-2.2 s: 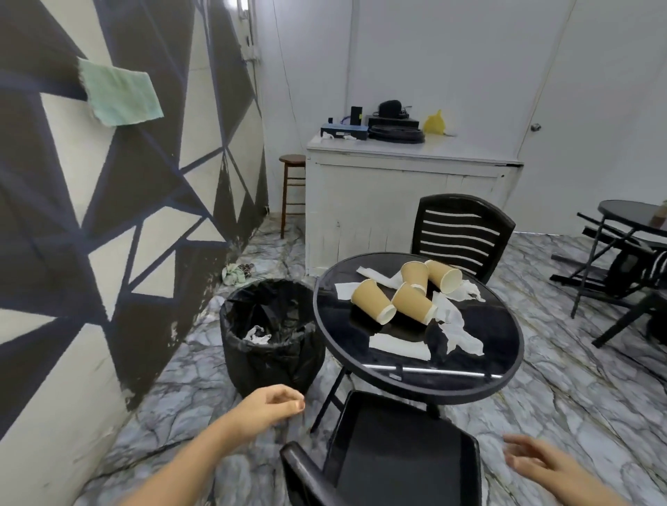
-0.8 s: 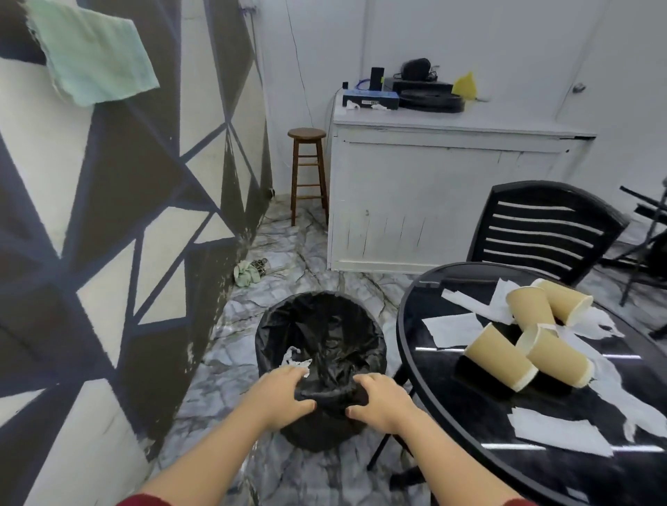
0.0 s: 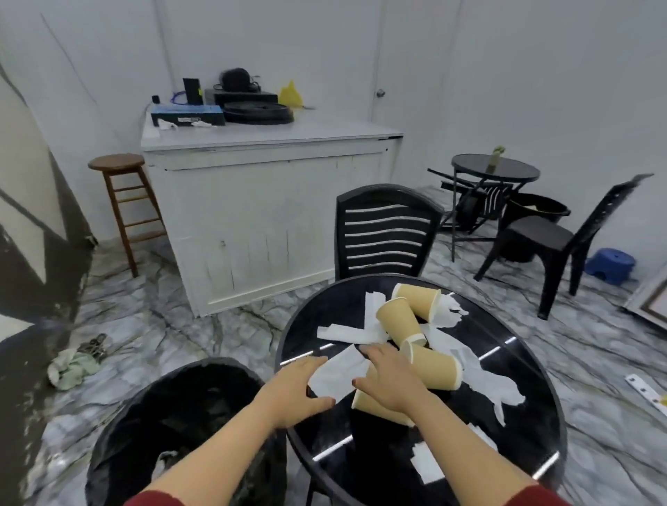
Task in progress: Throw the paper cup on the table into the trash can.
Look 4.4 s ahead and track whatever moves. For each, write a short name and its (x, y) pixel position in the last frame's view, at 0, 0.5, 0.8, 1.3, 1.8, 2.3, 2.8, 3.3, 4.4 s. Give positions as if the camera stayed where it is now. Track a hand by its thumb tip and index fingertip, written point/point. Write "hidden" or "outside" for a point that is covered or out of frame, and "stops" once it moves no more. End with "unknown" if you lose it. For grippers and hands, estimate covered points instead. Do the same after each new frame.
brown paper cup: (380, 407) (380, 407) (380, 407) (389, 399) (354, 370) (174, 373) (135, 455) (149, 472) (149, 472)
brown paper cup: (432, 367) (432, 367) (432, 367) (416, 371) (400, 338) (234, 339) (202, 424) (218, 459) (218, 459)
left hand: (335, 401)/(328, 354) (391, 386)/(401, 339) (392, 397)/(408, 348) (388, 401)/(398, 371) (350, 372)/(353, 343) (177, 377)/(162, 356) (141, 455)/(119, 449) (143, 425)/(116, 420) (376, 296)/(370, 273)
right hand: (353, 376)/(360, 343) (412, 347)/(432, 327) (407, 352)/(426, 335) (405, 360)/(421, 338) (391, 335)/(406, 305) (217, 336)/(225, 303) (177, 420)/(186, 393) (183, 406)/(195, 375) (407, 290)/(425, 272)

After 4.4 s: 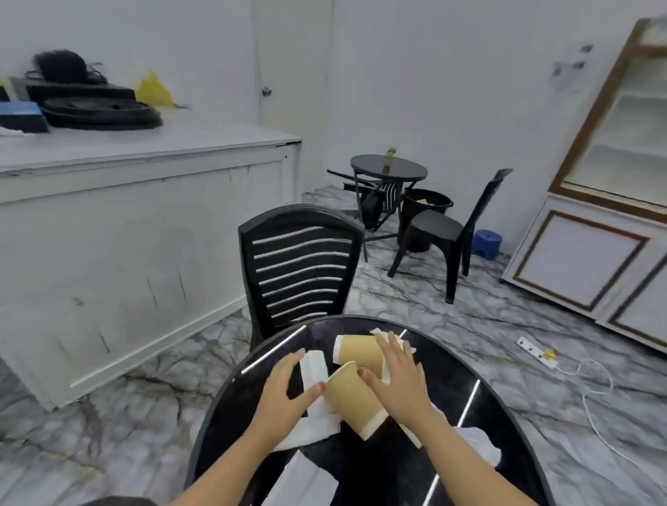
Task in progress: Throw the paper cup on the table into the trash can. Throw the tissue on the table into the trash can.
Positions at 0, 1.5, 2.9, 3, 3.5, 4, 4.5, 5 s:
brown paper cup: (355, 399) (335, 390) outside outside outside stops
brown paper cup: (357, 352) (343, 344) outside outside outside stops
wide folded white tissue: (302, 483) (302, 483) (302, 483) (302, 483) (302, 483) (302, 483) (302, 483) outside
left hand: (322, 384)/(307, 349) (349, 377)/(326, 351) outside outside outside outside/(111, 469) outside/(307, 462) outside/(328, 452)
right hand: (359, 364)/(375, 330) (344, 349)/(343, 323) outside outside outside (184, 495)/(213, 421) outside/(435, 484) outside/(459, 503)

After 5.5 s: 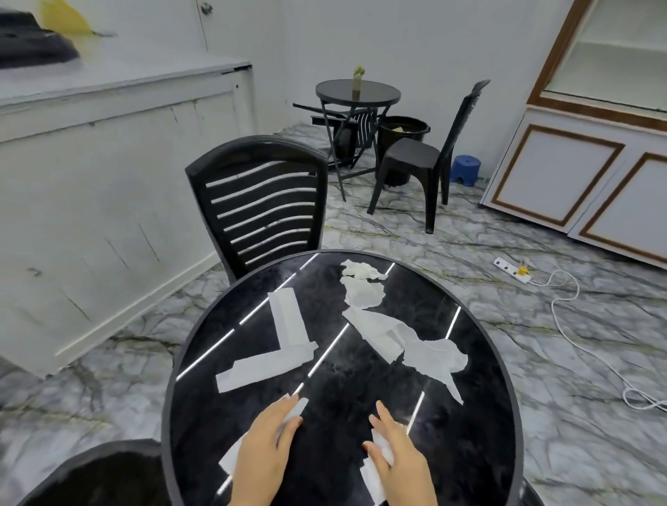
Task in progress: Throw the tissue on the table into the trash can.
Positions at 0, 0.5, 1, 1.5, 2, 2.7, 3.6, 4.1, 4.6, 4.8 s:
wide folded white tissue: (261, 438) (103, 474) outside outside stops
folded white tissue: (377, 464) (196, 469) outside outside stops
long white tissue strip: (266, 366) (266, 366) (266, 366) (266, 366) (266, 366) (266, 366) (267, 363) (266, 366) (229, 394) (176, 416)
large crumpled white tissue: (406, 345) (406, 345) (406, 345) (406, 345) (406, 345) (406, 345) (388, 337) (379, 353) (322, 346) (262, 353)
left hand: (300, 422)/(303, 398) (121, 470)/(110, 453) outside outside (12, 484)/outside (311, 330)/(304, 300) (292, 337)/(253, 328) (280, 348)/(259, 332) (238, 372)/(216, 351) (188, 386)/(161, 365)
right hand: (362, 446)/(382, 398) (160, 458)/(157, 428) outside outside (42, 474)/(69, 404) (380, 338)/(401, 306) (365, 331)/(386, 309) (371, 358)/(367, 336) (320, 360)/(315, 340) (272, 363)/(260, 342)

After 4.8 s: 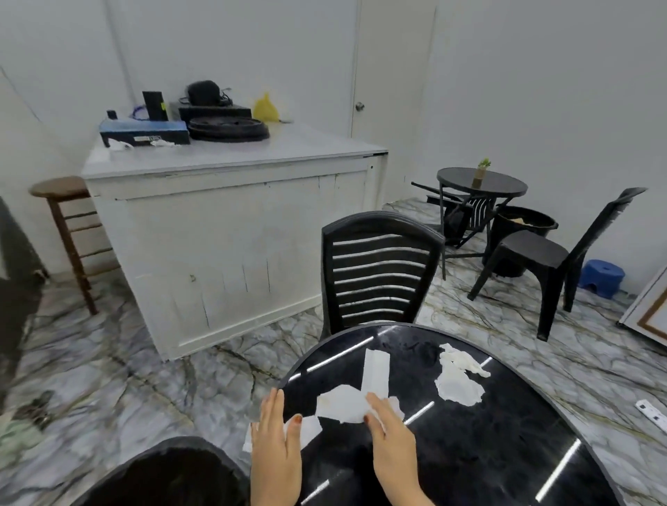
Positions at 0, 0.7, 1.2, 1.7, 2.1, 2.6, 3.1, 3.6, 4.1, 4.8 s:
long white tissue strip: (281, 434) outside outside outside outside stops
large crumpled white tissue: (357, 407) (176, 412) (144, 474) outside outside stops
small torn white tissue: (461, 376) (461, 376) (461, 376) (461, 376) (461, 376) (461, 376) (461, 376) (461, 376) (448, 374) (439, 395)
left hand: (293, 412)/(277, 385) (40, 457)/(21, 430) (23, 503)/(5, 476) outside outside/(44, 486) (149, 369)/(147, 325) (362, 350)/(352, 314) (400, 353)/(389, 328) (408, 376)/(391, 345) (396, 370)/(390, 353)
right hand: (364, 420)/(358, 396) (154, 427)/(156, 403) (112, 485)/(118, 464) outside outside/(139, 466) (219, 382)/(249, 338) (415, 367)/(441, 337) (451, 371)/(477, 347) (432, 367)/(457, 337) (425, 383)/(428, 363)

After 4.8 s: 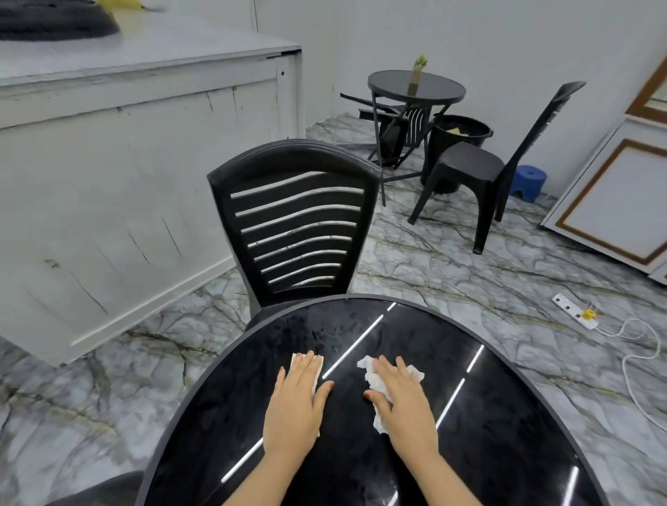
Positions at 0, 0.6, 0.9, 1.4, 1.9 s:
rectangular white tissue strip: (305, 388) (239, 444) outside outside outside
small torn white tissue: (388, 388) (300, 445) (140, 495) outside outside
left hand: (329, 377)/(321, 350) (237, 430)/(239, 400) outside/(1, 481) outside outside
right hand: (369, 383)/(371, 353) (290, 448)/(280, 418) (117, 502)/(110, 472) outside outside

